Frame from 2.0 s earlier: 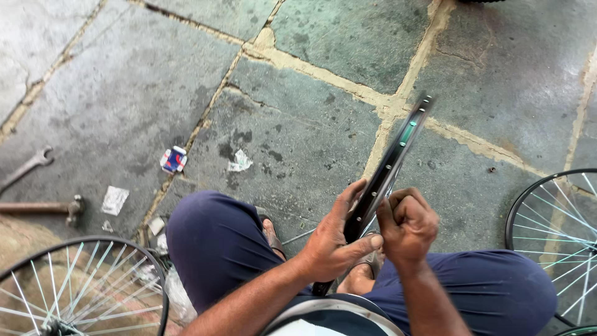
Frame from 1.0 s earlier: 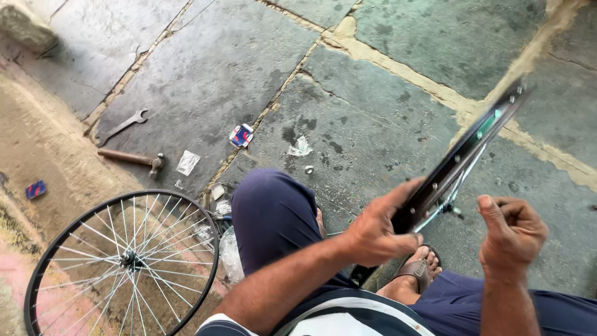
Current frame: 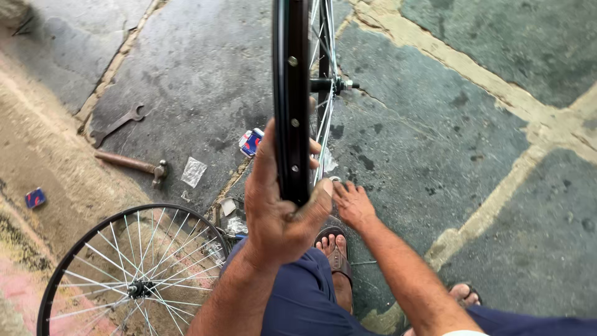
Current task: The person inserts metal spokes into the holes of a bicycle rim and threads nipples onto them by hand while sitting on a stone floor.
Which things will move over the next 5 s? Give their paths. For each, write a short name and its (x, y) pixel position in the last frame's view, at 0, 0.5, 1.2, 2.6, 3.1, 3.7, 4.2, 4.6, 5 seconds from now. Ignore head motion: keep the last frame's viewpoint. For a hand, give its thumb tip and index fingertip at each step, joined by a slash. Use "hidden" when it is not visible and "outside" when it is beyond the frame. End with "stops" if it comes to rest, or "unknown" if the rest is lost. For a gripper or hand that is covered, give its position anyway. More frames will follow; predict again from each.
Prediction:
black spoked bicycle wheel with green label: (306, 93) (457, 215) outside (546, 314) (544, 312) (548, 311) (545, 316) (541, 299) (552, 317)
small round silver spoke key: (335, 180) (498, 213) outside outside outside hidden hidden hidden hidden
left hand: (325, 186)/(279, 120) (435, 277)/(434, 175) outside/(576, 270) outside/(498, 279) outside/(495, 277) outside/(503, 283) outside/(503, 285) outside/(493, 281) outside/(491, 282)
right hand: (339, 202)/(333, 190) (484, 205)/(499, 192) outside (537, 317)/(558, 301) (528, 324)/(552, 309) (553, 312)/(522, 279) (555, 316)/(512, 273) (504, 265)/(540, 292) outside/(551, 313)

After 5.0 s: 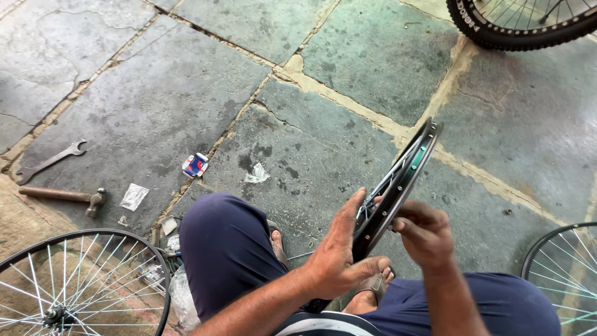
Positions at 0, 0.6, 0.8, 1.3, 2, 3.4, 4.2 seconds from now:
right hand: (397, 224)/(388, 204) (369, 227)/(370, 205) (367, 213)/(369, 195) (369, 210)/(389, 215) (393, 215)/(376, 197) (386, 223)/(383, 211) (391, 223)/(384, 207)

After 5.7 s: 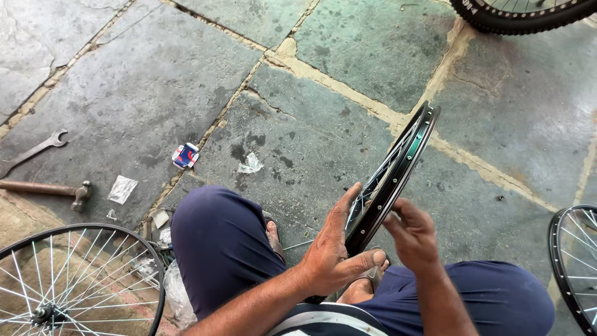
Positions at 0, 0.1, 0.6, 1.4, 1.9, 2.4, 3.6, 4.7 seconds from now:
left hand: (379, 259)/(351, 188) (380, 261)/(351, 188) (381, 260)/(353, 189) (383, 260)/(354, 188) (384, 261)/(352, 189) (388, 245)/(361, 171) (357, 258)/(365, 189) (378, 266)/(371, 200)
right hand: (383, 214)/(377, 201) (390, 212)/(377, 194) (382, 205)/(395, 210) (373, 203)/(392, 209) (381, 223)/(374, 198) (387, 216)/(384, 202) (374, 198)/(387, 197) (385, 206)/(394, 184)

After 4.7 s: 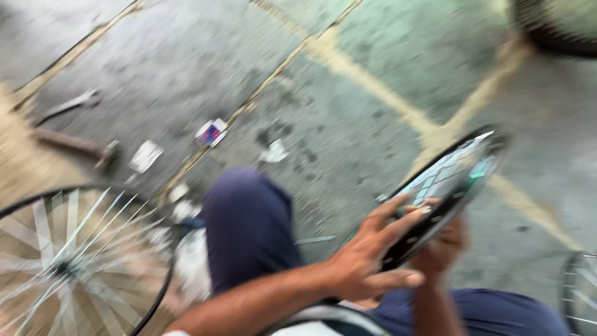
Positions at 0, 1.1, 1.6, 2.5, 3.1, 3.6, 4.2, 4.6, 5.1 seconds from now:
left hand: (415, 284)/(418, 214) (412, 283)/(412, 214) (413, 285)/(412, 214) (409, 281)/(410, 216) (411, 283)/(410, 215) (413, 286)/(418, 217) (390, 278)/(405, 226) (409, 281)/(411, 208) (412, 281)/(396, 199)
right hand: (425, 222)/(438, 202) (411, 220)/(408, 205) (413, 221)/(435, 222) (409, 226)/(418, 206) (417, 226)/(422, 208) (436, 232)/(429, 207) (453, 210)/(441, 201) (408, 254)/(410, 235) (394, 246)/(404, 224)

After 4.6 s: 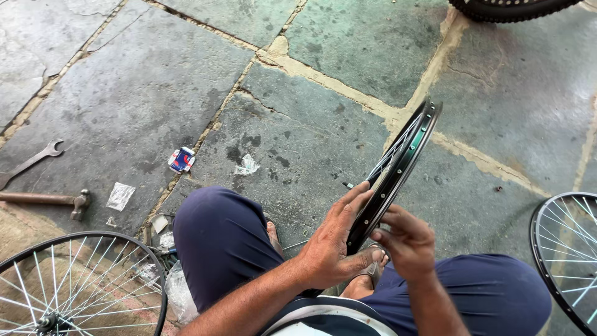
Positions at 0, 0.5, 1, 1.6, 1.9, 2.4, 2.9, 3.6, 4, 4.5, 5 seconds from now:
black spoked bicycle wheel with green label: (386, 187) (385, 188) (371, 204) (373, 192) (370, 187) (382, 195) (381, 193) (378, 199) (380, 185) (374, 191) (382, 189)
left hand: (378, 260)/(367, 190) (378, 261)/(352, 185) (417, 200)/(394, 131) (362, 264)/(350, 202) (368, 267)/(353, 192) (210, 157)/(212, 164) (233, 219)/(227, 213) (341, 224)/(339, 166) (397, 244)/(373, 171) (385, 247)/(352, 175) (385, 255)/(349, 178)
right hand: (379, 234)/(377, 215) (363, 230)/(368, 207) (375, 220)/(368, 207) (383, 205)/(381, 193) (386, 202)/(374, 179) (385, 217)/(384, 191) (374, 221)/(374, 194) (384, 221)/(385, 194) (375, 197)/(389, 192) (380, 210)/(370, 189) (381, 216)/(375, 199)

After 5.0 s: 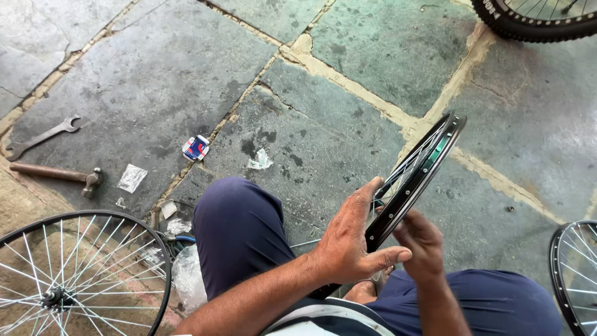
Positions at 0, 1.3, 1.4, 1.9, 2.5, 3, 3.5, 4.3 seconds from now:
black spoked bicycle wheel with green label: (403, 194) (404, 196) (407, 198) (409, 197) (410, 190) (421, 188) (414, 193) (408, 199)
small round silver spoke key: hidden hidden (406, 229) (406, 232) (412, 219) (417, 225) stops
left hand: (404, 260)/(370, 180) (396, 270)/(366, 194) (397, 272)/(369, 195) (396, 269)/(378, 193) (410, 257)/(400, 183) (416, 265)/(406, 189) (406, 262)/(399, 189) (409, 265)/(398, 191)
right hand: (399, 222)/(394, 203) (390, 229)/(390, 216) (399, 228)/(391, 209) (388, 230)/(400, 219) (391, 199)/(412, 201) (412, 224)/(406, 197) (402, 222)/(405, 207) (400, 224)/(401, 210)

